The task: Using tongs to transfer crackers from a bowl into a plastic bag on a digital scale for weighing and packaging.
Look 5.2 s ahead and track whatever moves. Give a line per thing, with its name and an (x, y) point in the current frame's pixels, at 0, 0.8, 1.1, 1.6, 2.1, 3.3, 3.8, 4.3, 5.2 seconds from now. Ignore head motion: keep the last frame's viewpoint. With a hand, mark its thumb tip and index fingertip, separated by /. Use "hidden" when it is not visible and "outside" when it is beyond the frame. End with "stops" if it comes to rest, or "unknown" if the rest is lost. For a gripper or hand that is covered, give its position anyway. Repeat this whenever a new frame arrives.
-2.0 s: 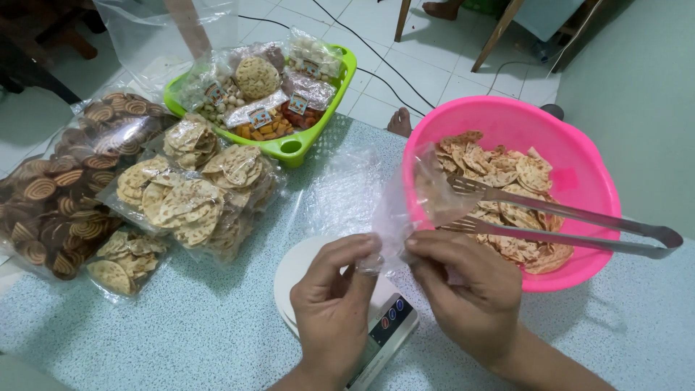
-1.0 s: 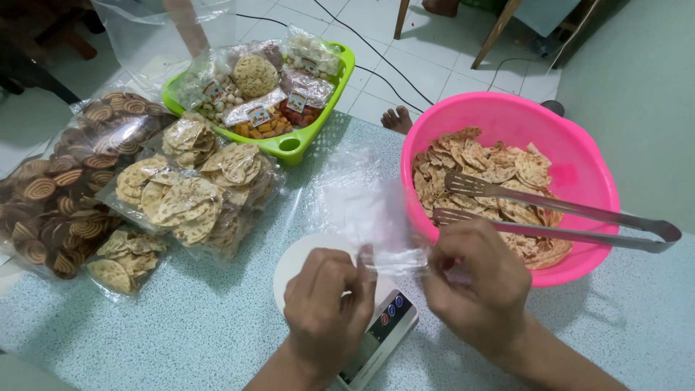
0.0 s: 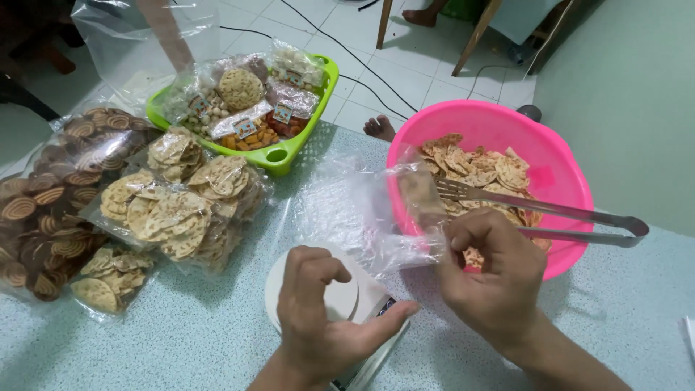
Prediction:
small clear plastic bag: (410, 217) (374, 231) (375, 267) (394, 257) (324, 244) (320, 240) stops
metal tongs: (532, 217) (532, 217) (532, 217) (532, 217) (532, 217) (620, 126) (593, 128) (620, 122) (581, 125)
left hand: (404, 294)/(337, 280) (363, 264)/(353, 255) (374, 289)/(357, 286) (395, 311)/(328, 199) (319, 238)/(301, 226) (318, 241)/(306, 203) stops
right hand: (439, 234)/(457, 249) (386, 265)/(390, 255) (397, 281)/(394, 266) (437, 244)/(446, 255) (526, 244)/(555, 174) (581, 128)/(628, 108) (544, 147)/(570, 121) (580, 127)/(622, 105) (549, 134)/(575, 114)

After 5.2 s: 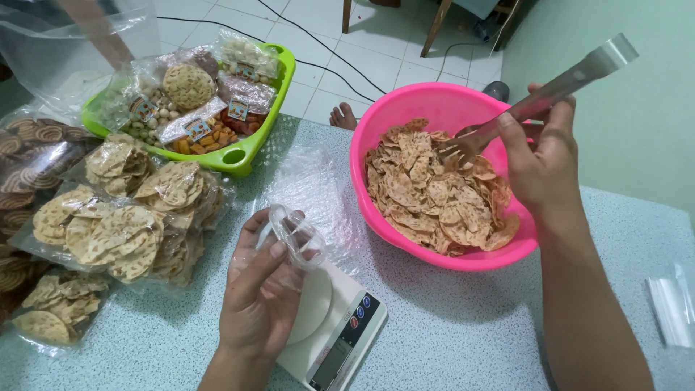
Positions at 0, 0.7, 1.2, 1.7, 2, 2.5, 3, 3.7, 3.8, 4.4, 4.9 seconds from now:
small clear plastic bag: (282, 249) (282, 248) (283, 248) (284, 247) (283, 248) (286, 247) (318, 252) (318, 259) (322, 263) (317, 264) (314, 264)
metal tongs: (538, 102) (572, 100) (538, 105) (547, 113) (573, 126) (559, 123) (545, 139) (514, 167) (517, 169) (492, 178) (452, 201)
round speckled cracker: hidden hidden hidden hidden hidden (411, 181) (384, 201) (353, 250) (353, 258) (315, 255) (293, 258)
left hand: (282, 249)/(269, 214) (280, 248)/(267, 213) (280, 250)/(266, 214) (281, 249)/(267, 213) (281, 248)/(268, 214) (285, 249)/(273, 213) (327, 268)/(312, 223) (340, 268)/(327, 239) (350, 275)/(340, 248) (349, 290)/(323, 241) (363, 296)/(323, 235)
right hand: (508, 114)/(532, 91) (531, 116)/(571, 71) (519, 113)/(524, 92) (516, 136)/(511, 100) (544, 152)/(564, 87) (512, 158)/(522, 110) (561, 131)/(542, 108) (493, 191)/(483, 147) (491, 199)/(482, 152) (483, 192)/(466, 160) (444, 214)/(438, 183)

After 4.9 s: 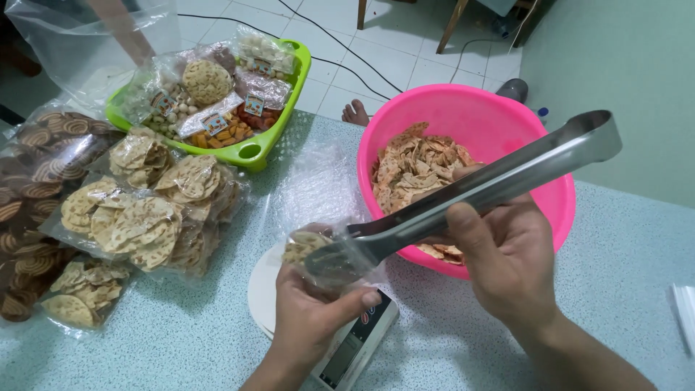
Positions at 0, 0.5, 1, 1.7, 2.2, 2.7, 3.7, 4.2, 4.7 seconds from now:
small clear plastic bag: (326, 258) (342, 286) (349, 268) (303, 244) (286, 243) (284, 245) (288, 242) (289, 245) (294, 250)
metal tongs: (467, 198) (508, 277) (504, 326) (579, 191) (519, 118) (550, 108) (517, 139) (618, 103) (638, 105)
round speckled cracker: (305, 251) (320, 292) (333, 283) (294, 251) (273, 256) (278, 262) (287, 261) (284, 263) (289, 270)
round speckled cracker: hidden hidden hidden hidden hidden hidden hidden (504, 192) (502, 169)
left hand: (374, 292)/(335, 230) (351, 340)/(355, 232) (334, 251)/(355, 247) (281, 238)/(302, 217) (295, 247)/(278, 230) (287, 236)/(274, 227) (278, 234)/(274, 216) (276, 234)/(274, 216) (286, 236)/(288, 217)
right hand: (458, 211)/(452, 180) (447, 314)/(444, 256) (507, 315)/(467, 339) (632, 230)/(648, 140) (497, 130)/(509, 104) (525, 111)/(540, 104) (496, 162)/(501, 119) (575, 106)/(625, 96) (604, 102)/(644, 87)

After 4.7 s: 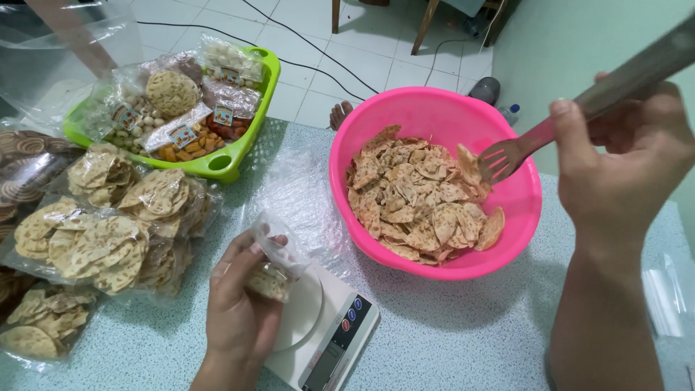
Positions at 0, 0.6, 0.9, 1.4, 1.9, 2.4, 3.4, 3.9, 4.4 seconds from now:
small clear plastic bag: (271, 261) (287, 262) (286, 262) (286, 260) (289, 257) (295, 257) (288, 269) (281, 262) (283, 266)
metal tongs: (592, 103) (563, 122) (545, 109) (512, 117) (522, 121) (458, 196) (432, 205) (441, 197) (481, 192)
round speckled cracker: (267, 281) (280, 280) (277, 280) (276, 278) (283, 273) (281, 275) (276, 282) hidden hidden
round speckled cracker: (471, 169) (408, 194) (410, 184) (411, 186) (379, 164) (299, 235) (294, 261) (283, 266) (278, 274)
left hand: (262, 247)/(264, 227) (283, 254)/(282, 237) (283, 254)/(281, 237) (282, 252)/(281, 236) (289, 259)/(284, 239) (292, 259)/(277, 230) (276, 280)/(293, 230) (275, 270)/(272, 230) (274, 261)/(274, 240)
right hand: (561, 101)/(597, 86) (581, 100)/(578, 87) (529, 109)/(538, 95) (490, 113)/(504, 116) (530, 111)/(526, 111) (450, 207)/(471, 184) (420, 223)/(439, 197) (431, 213)/(438, 181) (476, 212)/(481, 166)

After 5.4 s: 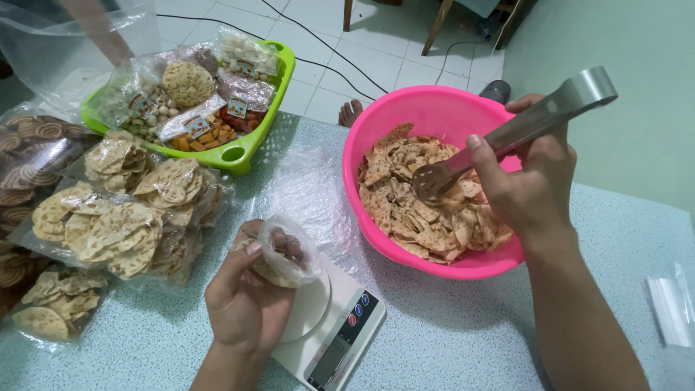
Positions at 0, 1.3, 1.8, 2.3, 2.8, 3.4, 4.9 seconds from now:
small clear plastic bag: (280, 255) (282, 255) (287, 255) (309, 257) (311, 269) (308, 261) (315, 248)
metal tongs: (510, 135) (605, 117) (596, 120) (521, 157) (481, 176) (487, 171) (463, 173)
round speckled cracker: (274, 268) (272, 267) (279, 269) (304, 268) (302, 276) (288, 270) hidden
round speckled cracker: hidden (491, 178) (461, 164) (359, 232) (343, 255) (344, 250) (344, 247)
left hand: (256, 248)/(258, 234) (258, 248)/(262, 232) (266, 248)/(269, 234) (300, 253)/(293, 237) (314, 272)/(314, 246) (328, 276)/(313, 247) (302, 276)/(328, 244)
right hand: (475, 138)/(506, 116) (586, 114)/(630, 76) (611, 102)/(633, 82) (539, 147)/(530, 128) (492, 171)/(488, 146) (508, 160)/(501, 140) (480, 158)/(478, 143)

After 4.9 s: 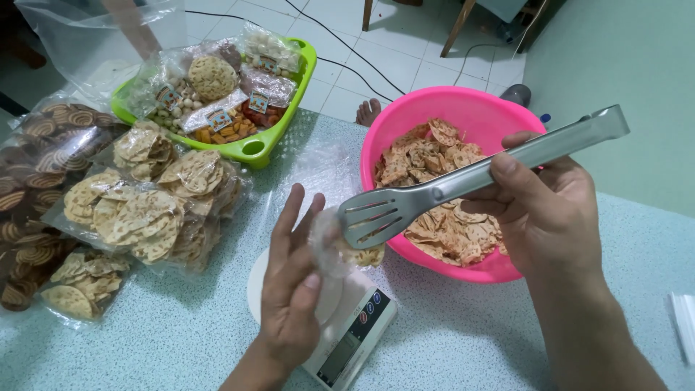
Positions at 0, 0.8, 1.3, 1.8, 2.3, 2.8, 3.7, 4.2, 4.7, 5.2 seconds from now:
small clear plastic bag: (331, 243) (331, 259) (320, 249) (307, 251) (296, 222) (291, 234) (290, 225) (314, 244) (305, 240) (291, 238)
metal tongs: (483, 175) (482, 175) (457, 182) (440, 198) (451, 199) (438, 209) (470, 193) (492, 198) (486, 203) (481, 205)
round speckled cracker: (359, 244) (356, 250) (336, 238) (317, 246) (303, 220) (299, 232) (297, 224) (322, 248) (316, 243) (310, 242)
left hand: (318, 270)/(345, 240) (357, 277)/(331, 238) (355, 262)/(298, 225) (342, 265)/(267, 209) (286, 251)/(263, 188) (329, 251)/(292, 202) (313, 263)/(255, 192) (278, 232)/(302, 214) (300, 234)/(307, 226) (290, 236)/(291, 220)
right hand: (502, 161)/(500, 145) (495, 165)/(495, 147) (472, 168)/(473, 157) (449, 194)/(451, 175) (458, 197)/(478, 186) (445, 210)/(465, 190) (473, 201)/(496, 175) (494, 203)/(509, 171) (468, 228)/(488, 187) (477, 214)/(501, 186)

